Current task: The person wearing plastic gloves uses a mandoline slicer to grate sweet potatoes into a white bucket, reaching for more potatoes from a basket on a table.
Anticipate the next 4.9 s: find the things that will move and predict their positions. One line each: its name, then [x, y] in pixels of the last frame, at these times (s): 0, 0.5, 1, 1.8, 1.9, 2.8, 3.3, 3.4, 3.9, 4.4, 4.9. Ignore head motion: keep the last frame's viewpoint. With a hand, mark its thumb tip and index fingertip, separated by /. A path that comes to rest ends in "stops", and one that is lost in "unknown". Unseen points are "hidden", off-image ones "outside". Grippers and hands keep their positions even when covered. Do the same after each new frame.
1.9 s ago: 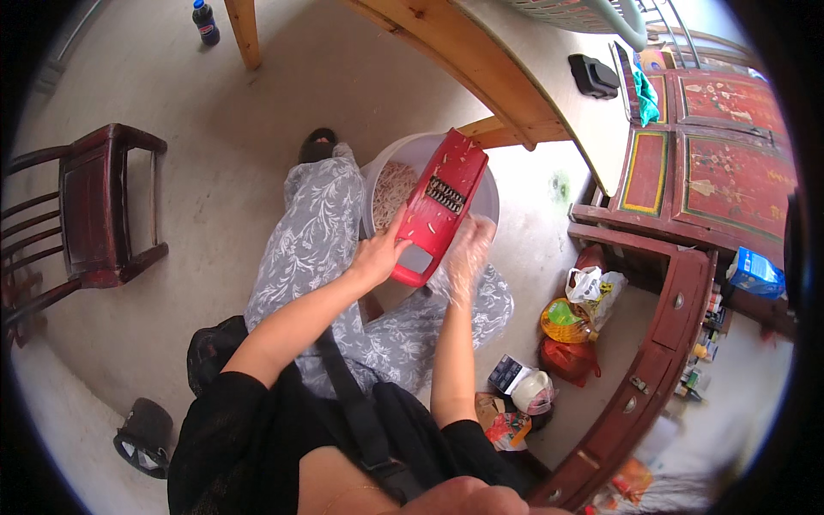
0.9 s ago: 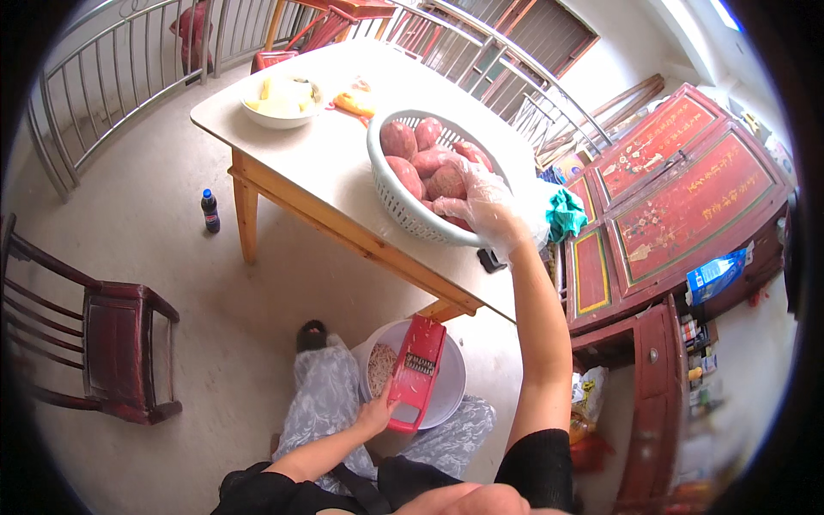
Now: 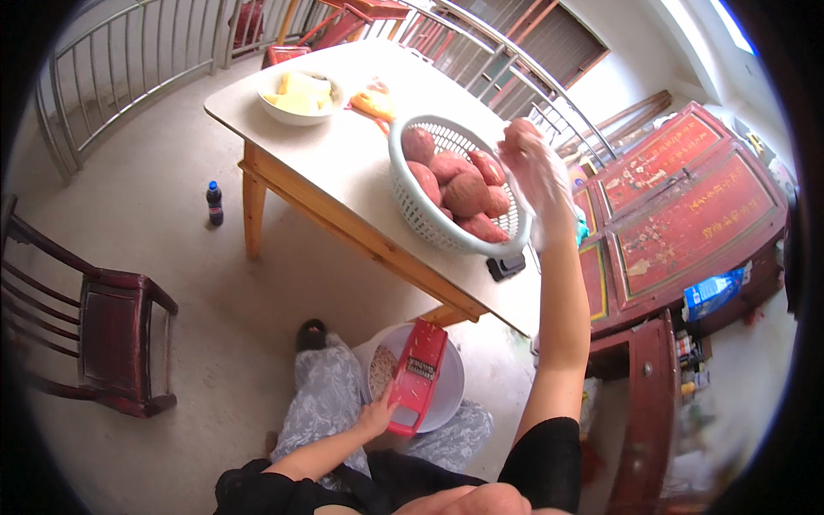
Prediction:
sweet potato: [520, 135] [437, 394] [419, 377] [418, 365] [429, 339] [408, 377] [427, 358] [429, 352] [407, 382] [429, 348] [423, 352]
right hand: [522, 140]/[515, 130] [435, 396]/[441, 382] [415, 370]/[426, 362] [415, 360]/[426, 355] [420, 345]/[431, 341] [413, 364]/[421, 362] [420, 356]/[425, 354] [423, 350]/[430, 348] [415, 365]/[423, 358] [420, 352]/[427, 347] [420, 348]/[427, 342]

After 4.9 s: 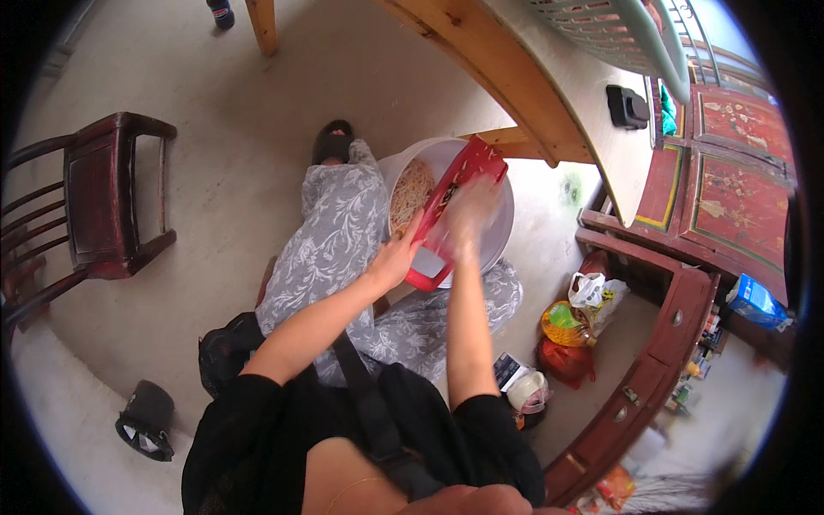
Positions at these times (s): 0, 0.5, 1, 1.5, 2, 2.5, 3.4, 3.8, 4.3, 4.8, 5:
sweet potato: [478, 193] [460, 219] [489, 177] [487, 185] [454, 232] [483, 184] [457, 200] [459, 217] [444, 252] [466, 249] [476, 237]
right hand: [474, 184]/[485, 179] [454, 205]/[473, 191] [473, 181]/[487, 172] [477, 183]/[488, 175] [454, 222]/[460, 210] [479, 188]/[482, 177] [458, 192]/[462, 185] [455, 212]/[458, 205] [440, 260]/[454, 235] [473, 243]/[476, 241] [477, 231]/[483, 230]

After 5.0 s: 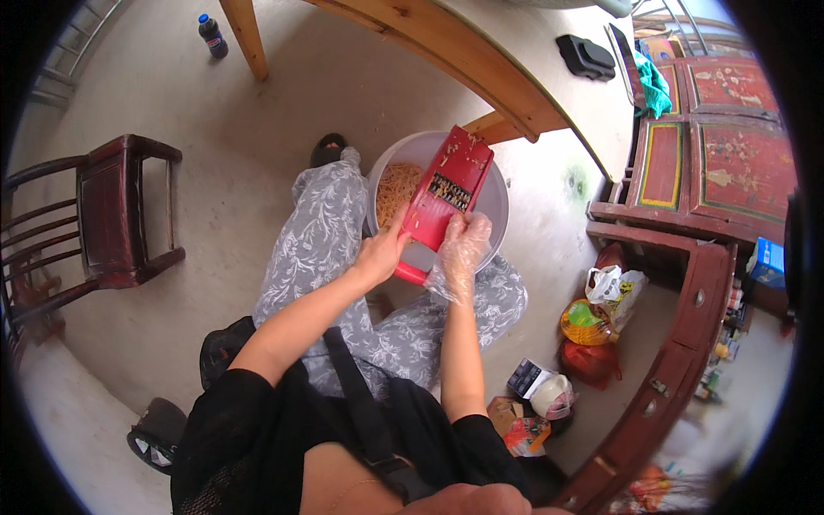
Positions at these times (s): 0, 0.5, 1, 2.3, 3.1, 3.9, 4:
sweet potato: [463, 225] [476, 189] [466, 204] [456, 202] [469, 193] stops
right hand: [463, 218]/[470, 218] [474, 183]/[484, 177] [463, 193]/[468, 193] [453, 186]/[457, 187] [464, 188]/[468, 188] [467, 186]/[475, 189] [465, 189]/[475, 193]

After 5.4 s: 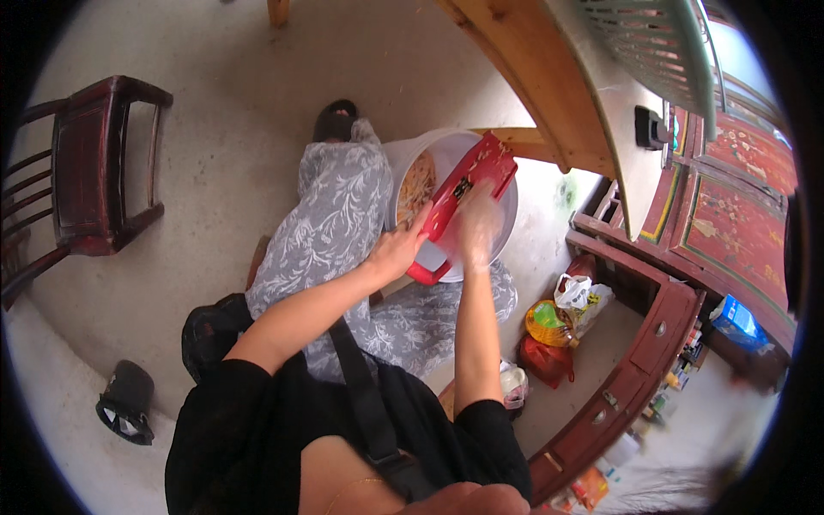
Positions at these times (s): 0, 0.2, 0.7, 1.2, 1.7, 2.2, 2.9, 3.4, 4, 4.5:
sweet potato: [479, 196] [493, 181] [472, 215] [471, 215] [477, 219] [486, 207] [455, 242] [468, 240] [465, 235] [474, 224]
right hand: [470, 199]/[480, 195] [485, 188]/[495, 180] [488, 208]/[492, 211] [465, 215]/[473, 212] [482, 212]/[483, 218] [484, 199]/[491, 207] [466, 234]/[478, 225] [468, 244]/[471, 246] [465, 243]/[466, 239] [467, 232]/[480, 226]

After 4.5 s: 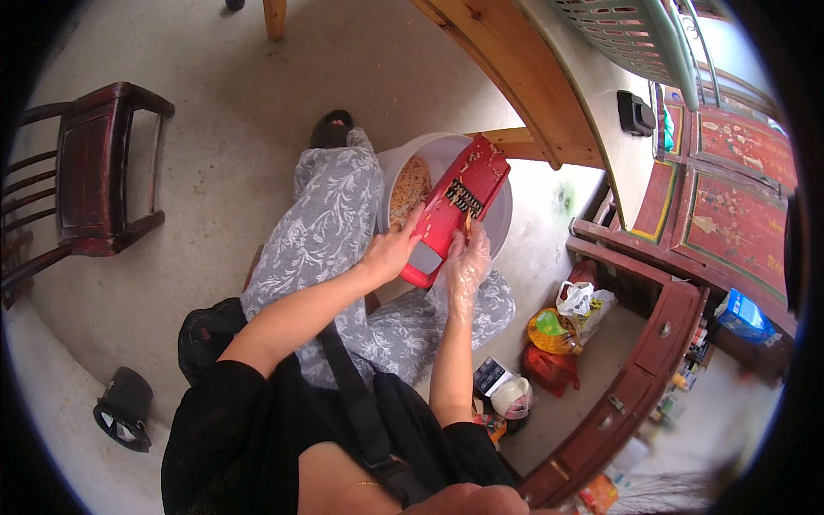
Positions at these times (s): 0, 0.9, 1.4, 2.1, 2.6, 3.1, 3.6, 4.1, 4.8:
sweet potato: [467, 224] [464, 220] [464, 216] [479, 189] [472, 192] [466, 219] [475, 196] [480, 191] [469, 218]
right hand: [461, 232]/[474, 226] [459, 213]/[467, 219] [463, 203]/[467, 210] [479, 191]/[478, 197] [473, 193]/[481, 179] [468, 221]/[474, 217] [477, 199]/[478, 200] [478, 196]/[478, 196] [469, 227]/[472, 219]

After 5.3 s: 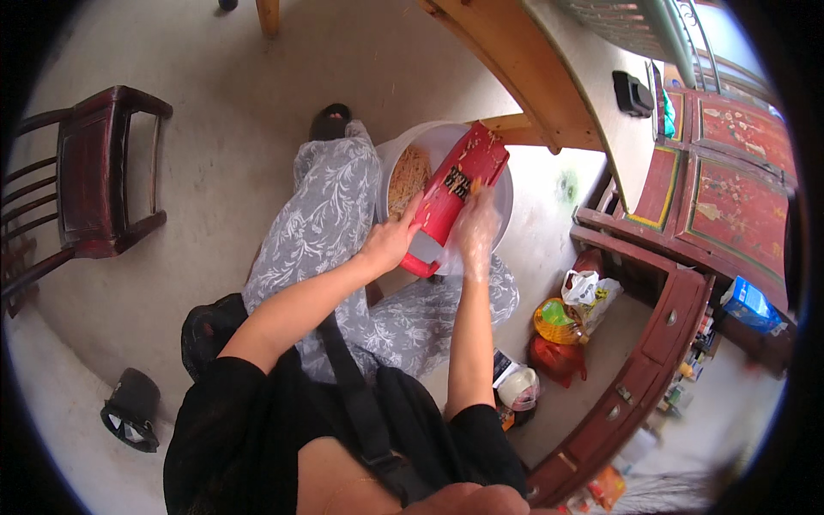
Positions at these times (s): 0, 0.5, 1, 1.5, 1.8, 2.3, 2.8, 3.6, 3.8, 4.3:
red mandoline slicer: [453, 194] [455, 194] [454, 196] [455, 196] [452, 193] [439, 190] [439, 189] [449, 189] [451, 186] [438, 188]
sweet potato: [476, 187] [472, 180] [477, 201] [472, 223] [460, 214] [459, 212] [460, 213] [465, 212] [459, 198] [466, 213]
left hand: [418, 228]/[417, 191] [418, 226]/[417, 190] [418, 227]/[417, 191] [417, 226]/[415, 190] [411, 221]/[410, 186] [397, 214]/[399, 181] [398, 210]/[397, 177] [418, 209]/[415, 176] [423, 211]/[420, 178] [429, 216]/[431, 191]
right hand: [476, 195]/[474, 195] [470, 199]/[471, 195] [482, 205]/[492, 192] [489, 222]/[481, 223] [457, 227]/[467, 220] [465, 222]/[464, 219] [458, 221]/[468, 208] [467, 218]/[472, 212] [453, 202]/[455, 204] [480, 228]/[485, 223]

